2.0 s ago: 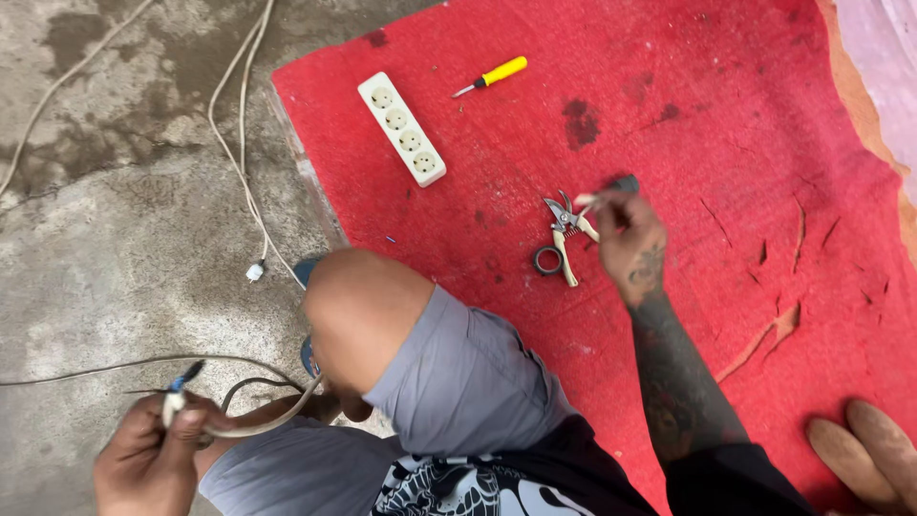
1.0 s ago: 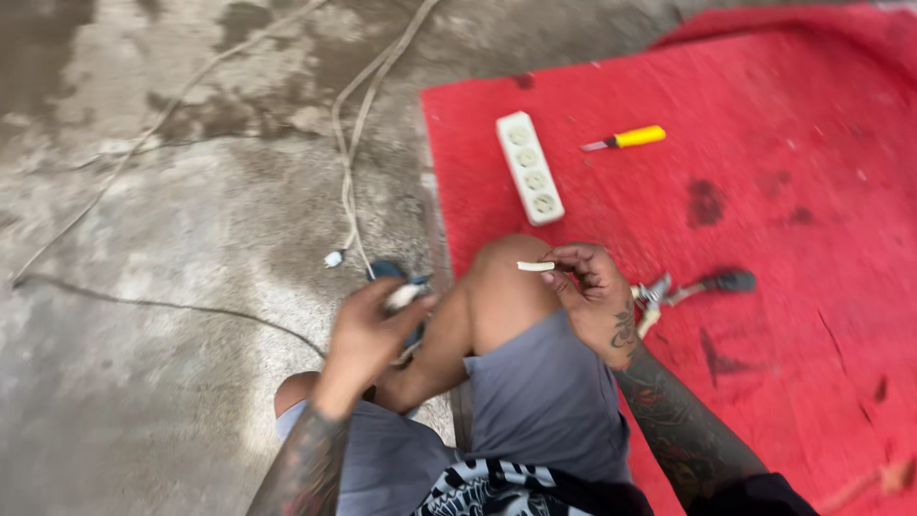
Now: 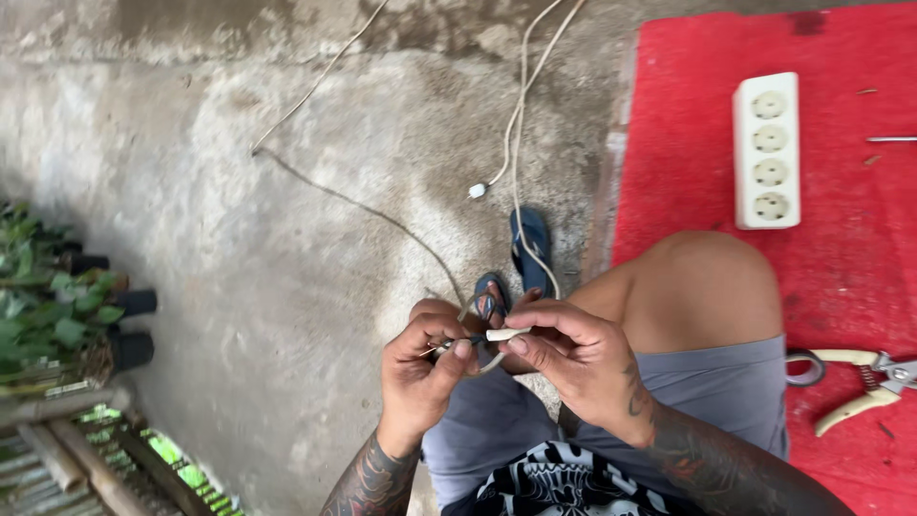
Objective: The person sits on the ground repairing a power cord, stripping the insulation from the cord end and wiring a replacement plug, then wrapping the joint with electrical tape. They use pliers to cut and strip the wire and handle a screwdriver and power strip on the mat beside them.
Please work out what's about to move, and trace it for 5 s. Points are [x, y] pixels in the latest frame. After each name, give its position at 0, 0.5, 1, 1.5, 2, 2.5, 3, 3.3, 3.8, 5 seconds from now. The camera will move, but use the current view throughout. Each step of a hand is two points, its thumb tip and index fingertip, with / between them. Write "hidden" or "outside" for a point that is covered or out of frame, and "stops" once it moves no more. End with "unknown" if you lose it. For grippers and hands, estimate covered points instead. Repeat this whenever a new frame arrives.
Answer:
long white power cord: [490, 364] [400, 444] [395, 465] [396, 464] [395, 470] [403, 462] [392, 463] [385, 467] [365, 452] [386, 399]
short white insulation sleeve: [506, 334] [404, 411] [394, 436] [375, 450] [408, 450] [411, 438] [404, 443] [428, 418] [419, 414] [419, 453]
left hand: [465, 343]/[461, 339] [365, 423]/[370, 419] [362, 447]/[367, 440] [374, 447]/[373, 444] [384, 456]/[378, 453] [385, 446]/[384, 441] [380, 463]/[383, 436] [375, 450]/[371, 430] [382, 453]/[369, 442] [390, 479]/[375, 479]
right hand: [522, 348]/[511, 324] [412, 415]/[406, 399] [400, 439]/[394, 427] [380, 452]/[379, 434] [406, 440]/[428, 474] [412, 447]/[415, 422] [408, 448]/[404, 430] [428, 418]/[414, 411] [434, 410]/[424, 401] [417, 448]/[434, 477]

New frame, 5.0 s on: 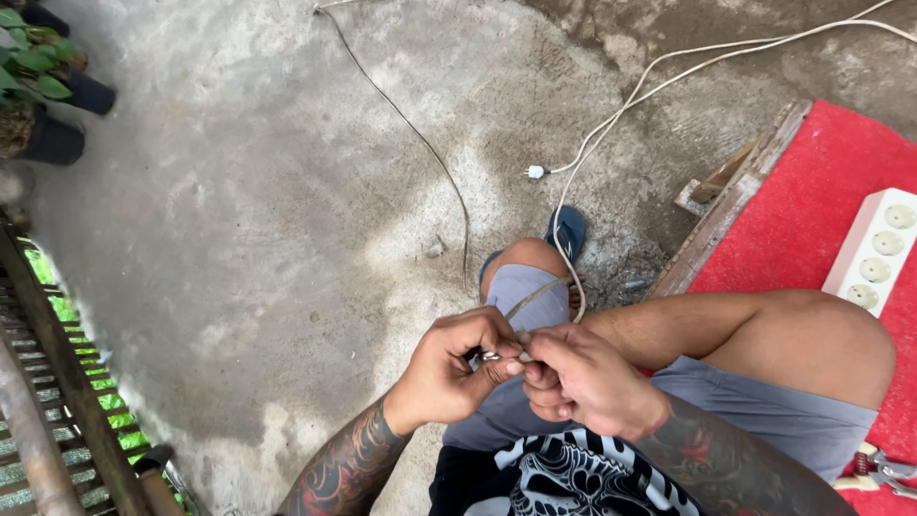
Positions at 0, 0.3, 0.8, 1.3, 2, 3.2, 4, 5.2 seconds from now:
long white power cord: [552, 287] [539, 279] [560, 314] [548, 325] [549, 323] [532, 330] [526, 330] [540, 326]
short white insulation sleeve: [526, 355] [540, 340] [529, 351] [524, 356] [539, 357] [537, 373] [534, 389] [556, 365]
left hand: [519, 362]/[502, 356] [506, 349]/[507, 330] [512, 356]/[518, 339] [507, 363]/[503, 354] [509, 363]/[510, 341] [510, 382]/[510, 376] [506, 395]/[495, 375] [514, 389]/[519, 373]
right hand: [531, 349]/[531, 383] [532, 354]/[542, 314] [529, 354]/[537, 333] [528, 366]/[531, 345] [548, 378]/[546, 345] [543, 385]/[540, 363] [538, 401]/[530, 415] [562, 365]/[554, 401]

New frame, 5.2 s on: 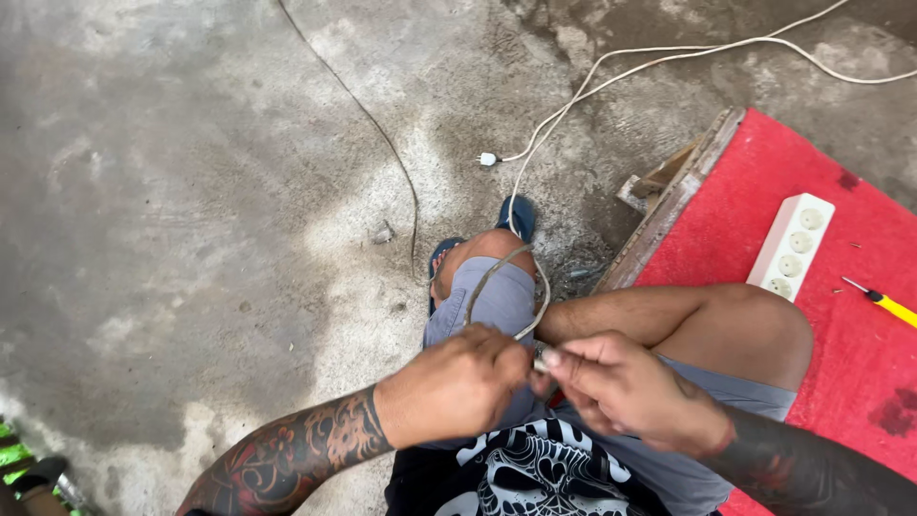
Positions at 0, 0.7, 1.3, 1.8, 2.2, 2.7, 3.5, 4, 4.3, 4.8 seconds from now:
long white power cord: [534, 324] [530, 322] [530, 319] [538, 325] [574, 317] [533, 342] [799, 250] [819, 276] [813, 297] [825, 320]
short white insulation sleeve: [545, 361] [543, 367] [552, 359] [546, 372] [526, 350] [440, 401] [824, 267] [846, 302] [836, 326] [846, 346]
cream-handled cutting pliers: [791, 437] [791, 437] [791, 437] [791, 437] [791, 437] [791, 437] [791, 437] [770, 419] [760, 438] [780, 374]
black electrical tape roll: hidden hidden hidden hidden hidden hidden [854, 435] [854, 435] [800, 480] outside
left hand: [509, 388]/[515, 372] [510, 384]/[513, 365] [512, 381]/[514, 367] [529, 390]/[522, 371] [512, 368]/[515, 354] [438, 399]/[439, 402] [806, 259]/[807, 258] [836, 304]/[834, 299] [826, 326]/[819, 322] [837, 341]/[834, 336]
right hand: [552, 361]/[543, 397] [540, 377]/[548, 359] [562, 374]/[552, 330] [560, 376]/[559, 359] [538, 418]/[531, 335] [457, 427]/[454, 382] [869, 352]/[857, 385] [735, 407]/[824, 435] [749, 427]/[761, 417] [771, 368]/[771, 353]

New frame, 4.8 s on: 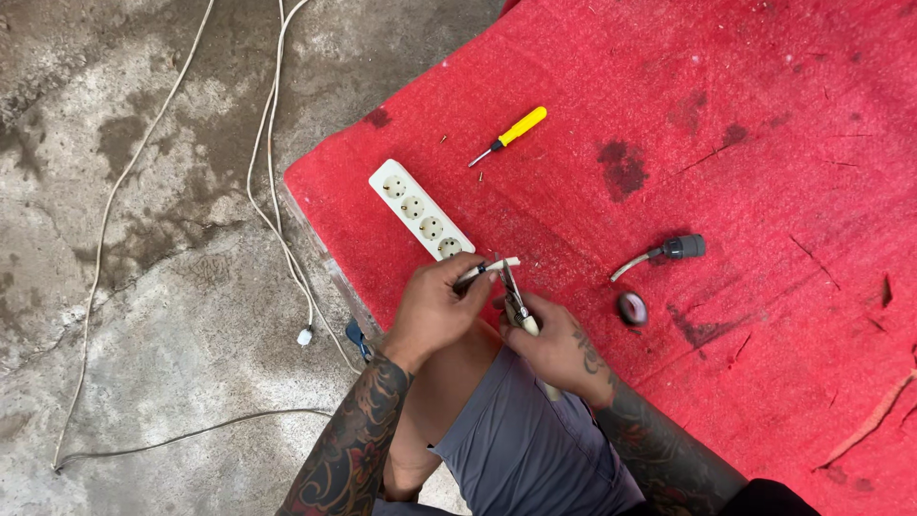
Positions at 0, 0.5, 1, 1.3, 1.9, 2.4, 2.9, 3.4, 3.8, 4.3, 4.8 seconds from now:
long white power cord: [467, 277] [475, 271] [474, 271] [477, 269] [486, 258] [452, 265] [348, 357] [326, 367] [336, 489] outside outside
short white insulation sleeve: [502, 265] [508, 260] [508, 260] [506, 259] [505, 255] [474, 268] [371, 315] [343, 356] [306, 442] outside outside
cream-handled cutting pliers: [521, 312] [525, 303] [525, 302] [525, 299] [520, 278] [566, 269] [557, 280] [573, 277] stops
left hand: [490, 277]/[490, 268] [496, 272]/[498, 258] [500, 271]/[499, 256] [501, 267]/[500, 256] [501, 260]/[501, 253] [475, 269]/[477, 273] [370, 305]/[387, 306] [355, 360]/[352, 346] [325, 464]/[275, 430] outside outside
right hand: [506, 330]/[500, 306] [512, 321]/[499, 304] [516, 319]/[506, 310] [517, 315]/[508, 313] [500, 289]/[490, 284] [549, 280]/[573, 259] [535, 287]/[570, 245] [466, 225]/[451, 212] [381, 329]/[366, 288] outside outside

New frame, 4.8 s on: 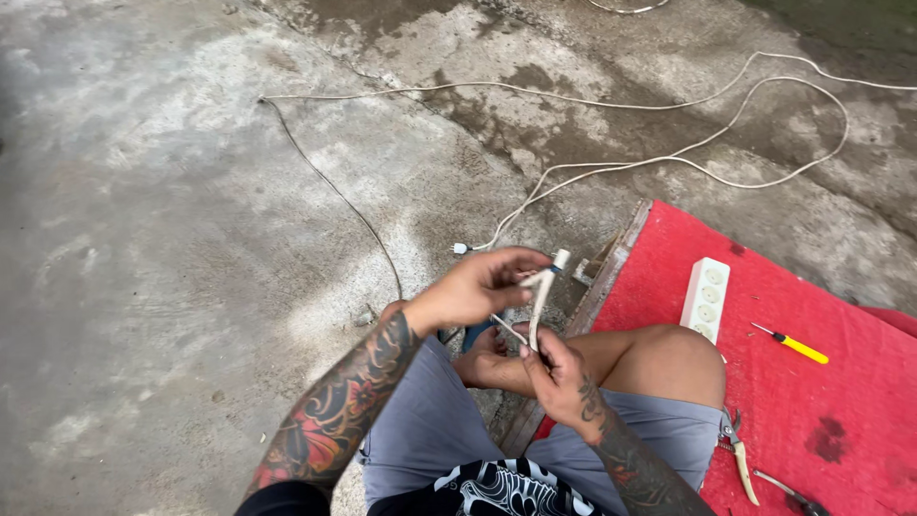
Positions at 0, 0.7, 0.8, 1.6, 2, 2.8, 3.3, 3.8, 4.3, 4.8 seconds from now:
long white power cord: [537, 308] [567, 421] [596, 415] [757, 454] [722, 371] [749, 451] [770, 453] [730, 450] [715, 465] [755, 436]
short white insulation sleeve: [560, 259] [597, 370] [626, 366] [801, 419] [769, 404] [782, 420] [796, 413] [759, 429] [750, 456] [774, 479]
left hand: [527, 299]/[547, 265] [580, 383]/[614, 374] [613, 385]/[643, 379] [779, 433]/[803, 421] [761, 421]/[781, 415] [757, 434]/[787, 423] [766, 434]/[796, 413] [745, 424]/[765, 436] [748, 466]/[767, 465] [767, 481]/[788, 484]
right hand: [519, 351]/[512, 331] [606, 362]/[592, 343] [627, 370]/[613, 339] [793, 469]/[865, 463] [738, 451]/[803, 428] [770, 466]/[821, 460] [795, 449]/[818, 456] [762, 478]/[775, 461] [757, 493]/[771, 483] [771, 485]/[785, 481]

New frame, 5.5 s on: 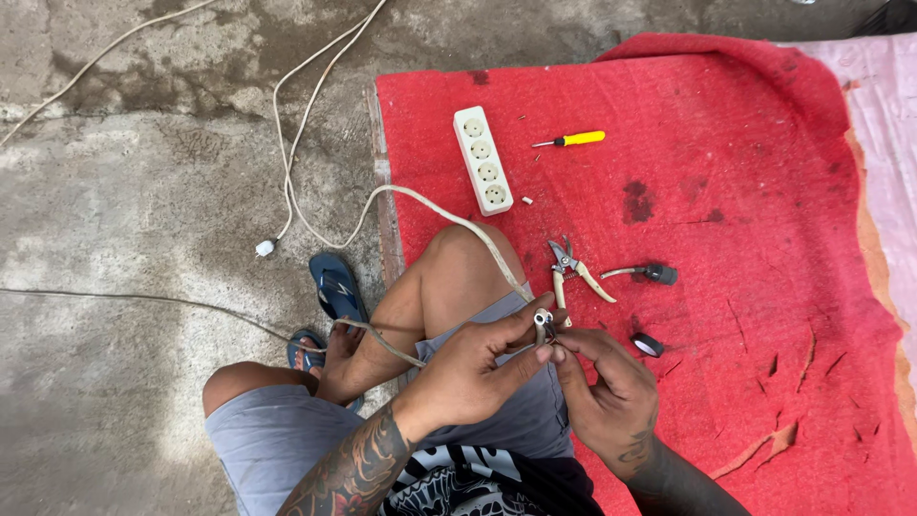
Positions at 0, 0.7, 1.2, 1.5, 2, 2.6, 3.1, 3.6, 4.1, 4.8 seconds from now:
long white power cord: [521, 294] [523, 301] [534, 307] [538, 311] [543, 308] [519, 293] [487, 261] [463, 262] [424, 284] [390, 292]
short white insulation sleeve: [543, 318] [537, 332] [551, 338] [551, 343] [555, 345] [533, 329] [494, 310] [451, 290] [402, 317] [355, 357]
left hand: [548, 355]/[556, 298] [538, 356]/[554, 316] [552, 361]/[564, 321] [550, 367]/[564, 324] [558, 357]/[569, 326] [548, 349]/[549, 309] [518, 324]/[518, 304] [479, 334]/[448, 320] [426, 361]/[406, 355] [366, 387]/[366, 386]
right hand: [558, 352]/[560, 337] [561, 366]/[550, 356] [567, 360]/[561, 370] [570, 359]/[566, 374] [576, 352]/[575, 369] [580, 353]/[580, 358] [504, 318]/[514, 296] [463, 326]/[483, 306] [426, 359]/[427, 327] [412, 384]/[378, 372]

